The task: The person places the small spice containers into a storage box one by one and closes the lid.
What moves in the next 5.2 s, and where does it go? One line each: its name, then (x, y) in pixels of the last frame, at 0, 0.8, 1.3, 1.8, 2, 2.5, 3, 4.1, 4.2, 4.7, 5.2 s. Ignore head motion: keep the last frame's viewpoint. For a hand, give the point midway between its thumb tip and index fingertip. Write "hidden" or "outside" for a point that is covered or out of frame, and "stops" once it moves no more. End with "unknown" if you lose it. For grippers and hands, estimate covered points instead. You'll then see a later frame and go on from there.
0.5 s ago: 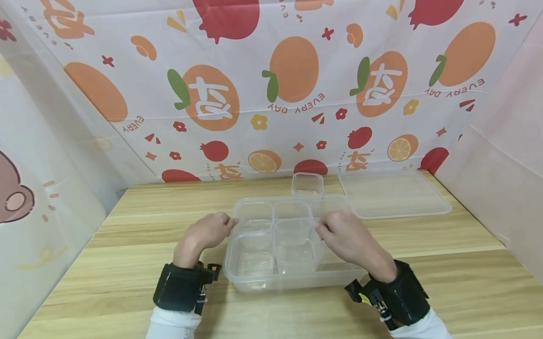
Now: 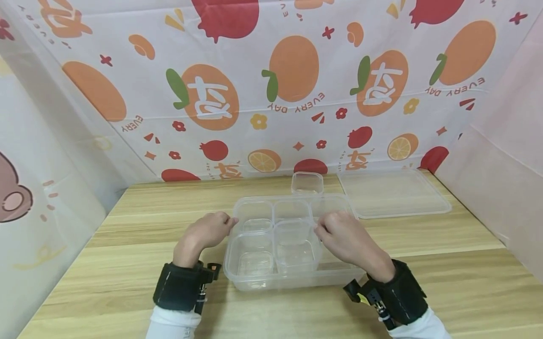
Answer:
right hand: (307, 236) (309, 241) (307, 250) (307, 250) (308, 249) (322, 201) (324, 177) (314, 184) stops

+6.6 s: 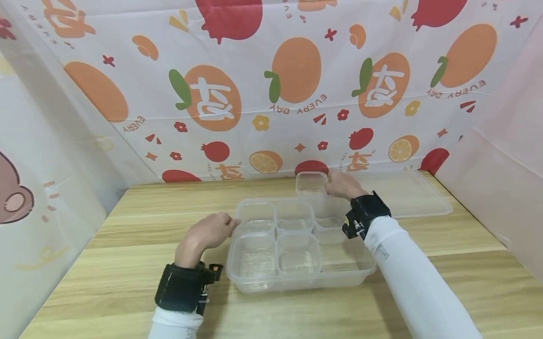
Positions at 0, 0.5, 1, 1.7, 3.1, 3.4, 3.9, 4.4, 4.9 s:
small clear plastic container: (311, 187) (313, 181) (317, 179) (319, 172) (327, 177) (332, 183) (338, 199) (342, 208) (348, 214)
right hand: (314, 188) (321, 184) (324, 179) (328, 172) (341, 178) (346, 186) (354, 203) (358, 211) (363, 217)

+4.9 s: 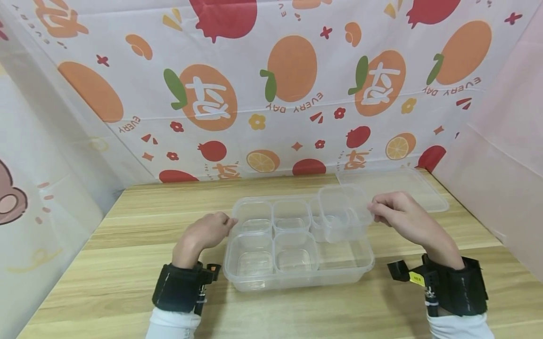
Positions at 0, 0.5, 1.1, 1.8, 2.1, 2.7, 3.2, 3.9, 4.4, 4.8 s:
small clear plastic container: (344, 213) (344, 220) (340, 223) (339, 231) (339, 235) (337, 242) (337, 246) stops
right hand: (359, 215) (359, 222) (354, 225) (352, 228) (354, 231) (350, 237) (348, 244) (348, 253) stops

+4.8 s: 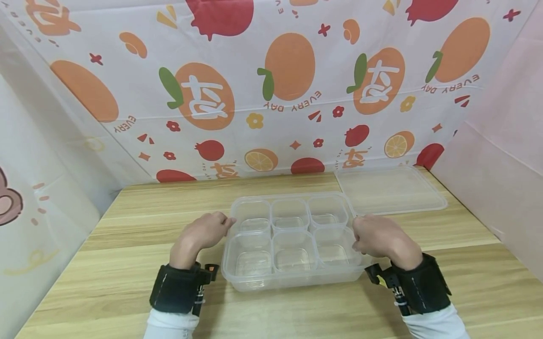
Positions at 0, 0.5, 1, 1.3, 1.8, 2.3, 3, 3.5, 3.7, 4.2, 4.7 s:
translucent storage box lid: (389, 190) (389, 190) (389, 190) (389, 190) (389, 190) (389, 190) (389, 190) (391, 192) (391, 190) (392, 187) (397, 181)
right hand: (348, 251) (355, 216) (357, 206) (357, 207) (358, 210) (357, 213) (351, 213) (347, 211) (347, 211) (349, 200) (354, 191)

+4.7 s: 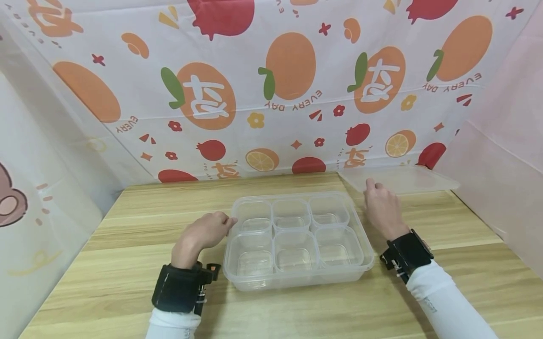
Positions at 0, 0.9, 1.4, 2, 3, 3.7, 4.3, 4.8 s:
translucent storage box lid: (398, 179) (395, 176) (403, 141) (428, 142) (364, 160) (331, 176) (315, 182) (307, 186)
left hand: (217, 230) (218, 229) (219, 229) (217, 231) (218, 228) (218, 220) (224, 206) (226, 206)
right hand: (355, 190) (369, 184) (408, 159) (457, 164) (407, 169) (373, 176) (361, 179) (352, 181)

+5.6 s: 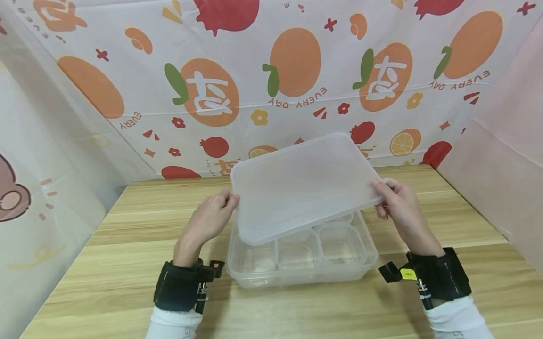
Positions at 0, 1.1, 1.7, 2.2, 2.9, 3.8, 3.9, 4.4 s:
translucent storage box lid: (305, 187) (305, 211) (300, 226) stops
left hand: (222, 203) (218, 216) (220, 226) (221, 224) (221, 225) (220, 228) (220, 229) (219, 232)
right hand: (357, 187) (361, 209) (359, 230) (359, 235) (358, 236) stops

